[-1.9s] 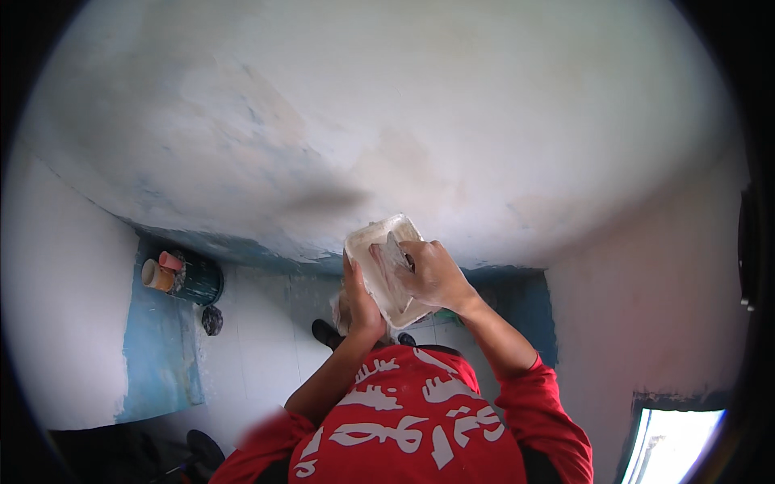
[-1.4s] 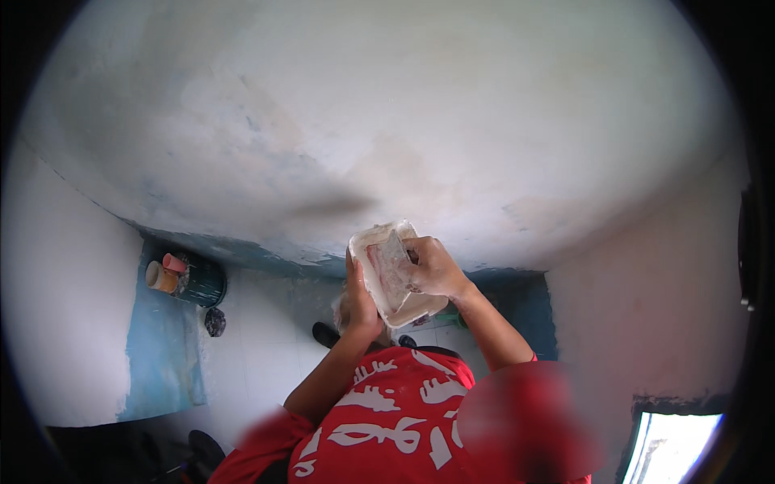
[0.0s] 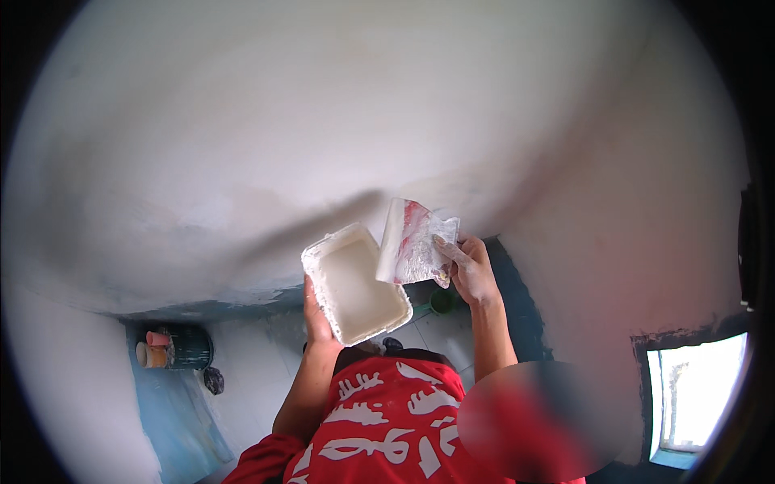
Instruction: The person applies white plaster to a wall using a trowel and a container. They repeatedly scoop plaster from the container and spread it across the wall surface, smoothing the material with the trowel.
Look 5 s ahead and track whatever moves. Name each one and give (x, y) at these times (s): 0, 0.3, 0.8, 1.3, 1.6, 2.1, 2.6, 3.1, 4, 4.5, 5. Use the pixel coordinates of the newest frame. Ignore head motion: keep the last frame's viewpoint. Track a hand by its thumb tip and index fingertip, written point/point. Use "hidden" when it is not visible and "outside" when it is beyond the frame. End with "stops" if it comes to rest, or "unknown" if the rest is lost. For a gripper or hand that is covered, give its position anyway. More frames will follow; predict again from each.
white rectangular plaster container: (356, 286) (350, 286) (346, 289) (345, 293) (347, 298) (345, 295) (386, 283) (389, 273) stops
plaster-covered red trowel: (415, 243) (483, 229) (530, 178) (509, 238) (542, 178) (530, 227) (560, 166) (542, 193) (540, 211) (509, 201) (538, 236)
left hand: (306, 276)/(336, 260) (299, 279)/(322, 261) (299, 280)/(323, 265) (302, 286)/(325, 273) (303, 289)/(327, 276) (300, 287)/(322, 272) (345, 277)/(362, 262) (350, 262)/(369, 249) unknown
right hand: (440, 240)/(432, 233) (502, 235)/(495, 233) (546, 173)/(541, 175) (524, 227)/(520, 228) (560, 169)/(550, 176) (541, 219)/(538, 220) (578, 162)/(571, 164) (540, 196)/(541, 199) (543, 233)/(546, 215) (500, 212)/(509, 203) (537, 239)/(537, 240)

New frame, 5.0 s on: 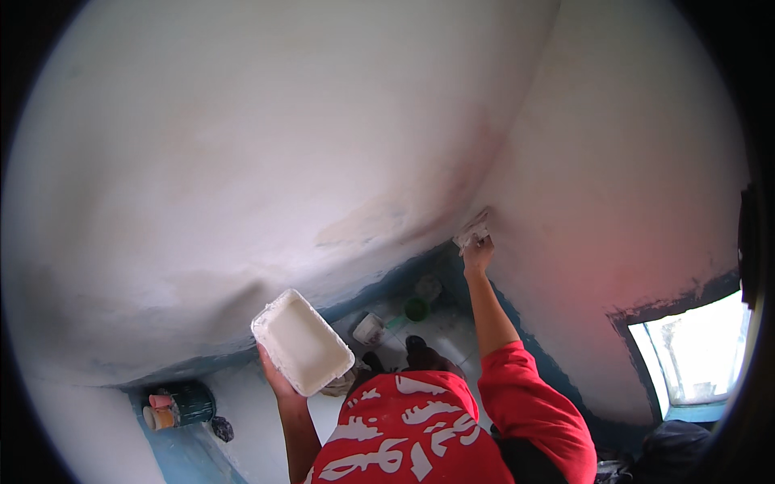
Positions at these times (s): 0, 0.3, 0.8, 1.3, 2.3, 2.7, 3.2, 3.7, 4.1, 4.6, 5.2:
white rectangular plaster container: (303, 342) (297, 349) (297, 349) (292, 351) (293, 354) (291, 356) (294, 352) (294, 354) (295, 353) (295, 351) (318, 334)
plaster-covered red trowel: (473, 230) (423, 224) (466, 210) (439, 249) (418, 232) (442, 247) (391, 258) (369, 253) (472, 226) (357, 283) (322, 314)
left hand: (258, 345)/(275, 325) (254, 353)/(271, 331) (254, 354)/(271, 333) (249, 354)/(264, 335) (251, 355)/(268, 336) (249, 358)/(265, 339) (251, 355)/(267, 336) (252, 357)/(268, 338) (252, 359)/(268, 338) (252, 358)/(270, 336) (277, 332)/(291, 313)
right hand: (472, 234)/(473, 234) (412, 238)/(418, 230) (450, 223)/(462, 211) (433, 257)/(441, 241) (408, 250)/(415, 237) (436, 257)/(443, 242) (400, 277)/(403, 262) (372, 276)/(377, 254) (460, 235)/(465, 227) (365, 298)/(363, 288) (334, 319)/(330, 301)

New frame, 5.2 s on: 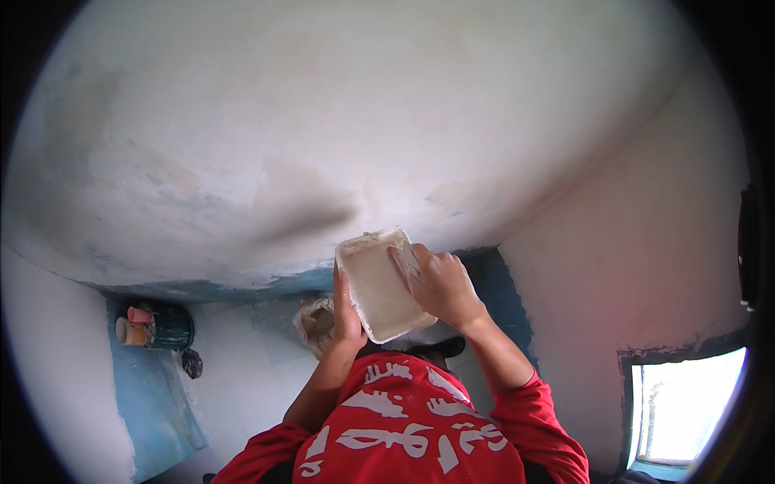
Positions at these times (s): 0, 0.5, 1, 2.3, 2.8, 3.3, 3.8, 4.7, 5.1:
white rectangular plaster container: (384, 287) (389, 276) (389, 282) hidden (396, 289) (399, 289) (403, 289) (407, 287) (410, 287)
plaster-covered red trowel: (407, 266) (373, 275) (392, 272) (410, 277) (414, 263) (407, 248) (413, 228) stops
right hand: (419, 275)/(418, 256) (388, 284)/(373, 265) (408, 285)/(392, 264) (420, 285)/(404, 262) (432, 278)/(419, 250) (429, 260)/(416, 234) (434, 238)/(431, 221) (438, 231)/(433, 219) (436, 232)/(431, 225)

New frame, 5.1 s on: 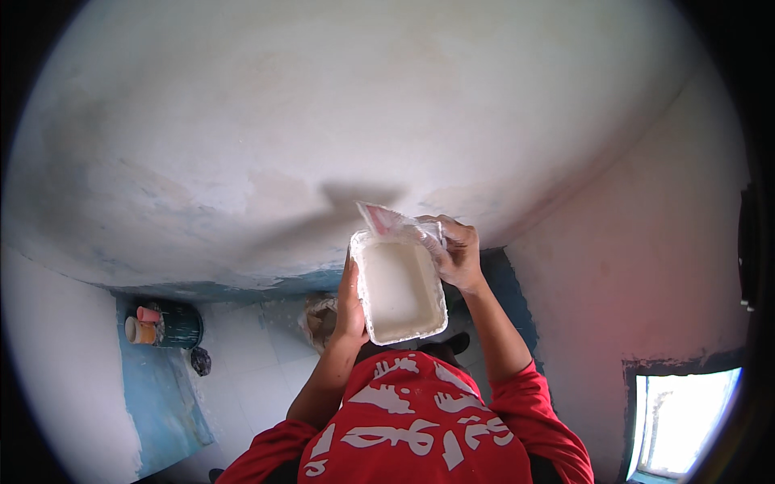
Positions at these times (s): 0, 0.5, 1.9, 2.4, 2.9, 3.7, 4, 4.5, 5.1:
plaster-covered red trowel: (401, 226) (386, 233) (404, 239) (407, 239) (423, 238) (407, 239) (391, 252) (403, 235) (384, 251)
right hand: (420, 235)/(416, 228) (405, 241)/(398, 225) (422, 249)/(418, 236) (422, 251)/(419, 235) (442, 258)/(446, 239) (415, 267)/(417, 244) (399, 277)/(398, 255) (415, 266)/(417, 240) (399, 275)/(399, 249)

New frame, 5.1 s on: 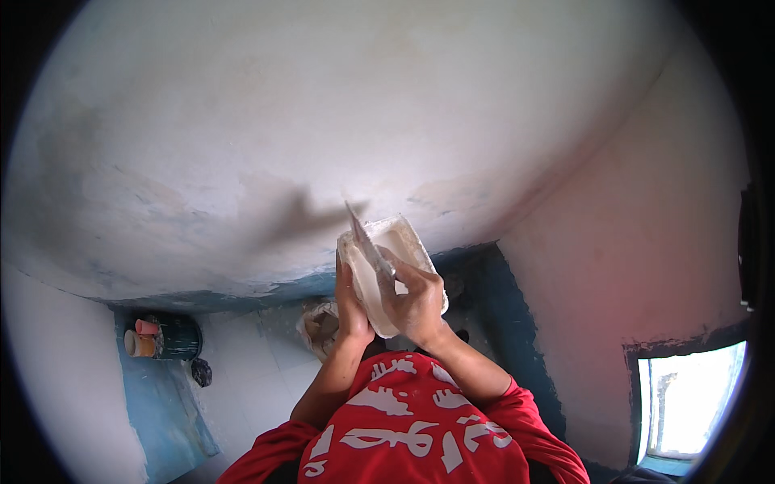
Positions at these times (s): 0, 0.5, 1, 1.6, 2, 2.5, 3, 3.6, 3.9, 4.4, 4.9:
white rectangular plaster container: (387, 275) (375, 274) (378, 272) (377, 268) (375, 263) (371, 261) (374, 261) stops
plaster-covered red trowel: (371, 248) (407, 252) (427, 242) (435, 244) (433, 239) (436, 234) (447, 235) (448, 230) (456, 230) (398, 239) (380, 246)
left hand: (339, 264)/(359, 245) (329, 273)/(342, 253) (335, 274)/(332, 254) (338, 273)/(331, 252) (335, 272)/(328, 248) (332, 270)/(323, 245) (331, 269)/(324, 247) (334, 268)/(328, 244) (332, 268)/(326, 246) (339, 266)/(335, 241) (339, 265)/(334, 244)
right hand: (387, 271)/(385, 245) (426, 262)/(423, 232) (447, 255)/(453, 235) (446, 263)/(460, 251) (445, 256)/(460, 249) (452, 245)/(467, 241) (459, 257)/(479, 248) (463, 248)/(480, 243) (481, 240)/(491, 240) (413, 247)/(413, 233) (388, 254)/(389, 244)

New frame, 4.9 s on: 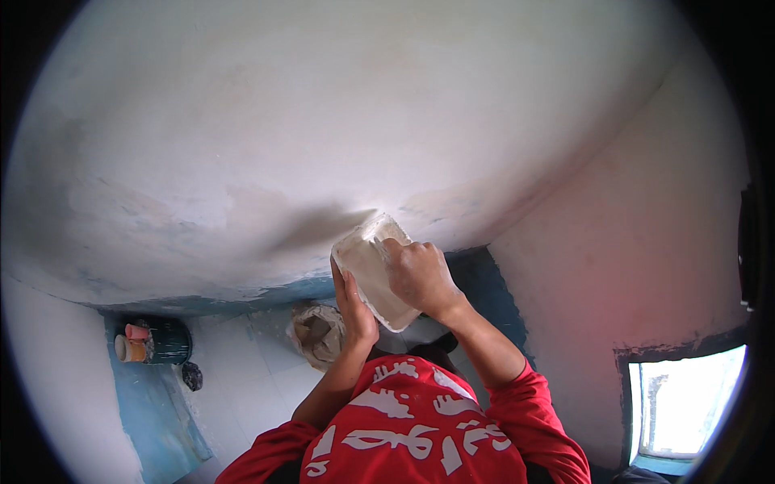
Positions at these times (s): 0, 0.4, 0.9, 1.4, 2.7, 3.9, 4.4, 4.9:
plaster-covered red trowel: (385, 254) (373, 265) (381, 272) (404, 262) (502, 203) (509, 229) (536, 181) (490, 227)
right hand: (393, 262)/(394, 253) (381, 269)/(381, 257) (388, 263)/(385, 253) (414, 244)/(409, 242) (514, 201)/(511, 200) (521, 228)/(517, 226) (550, 183)/(543, 181) (501, 228)/(496, 223)

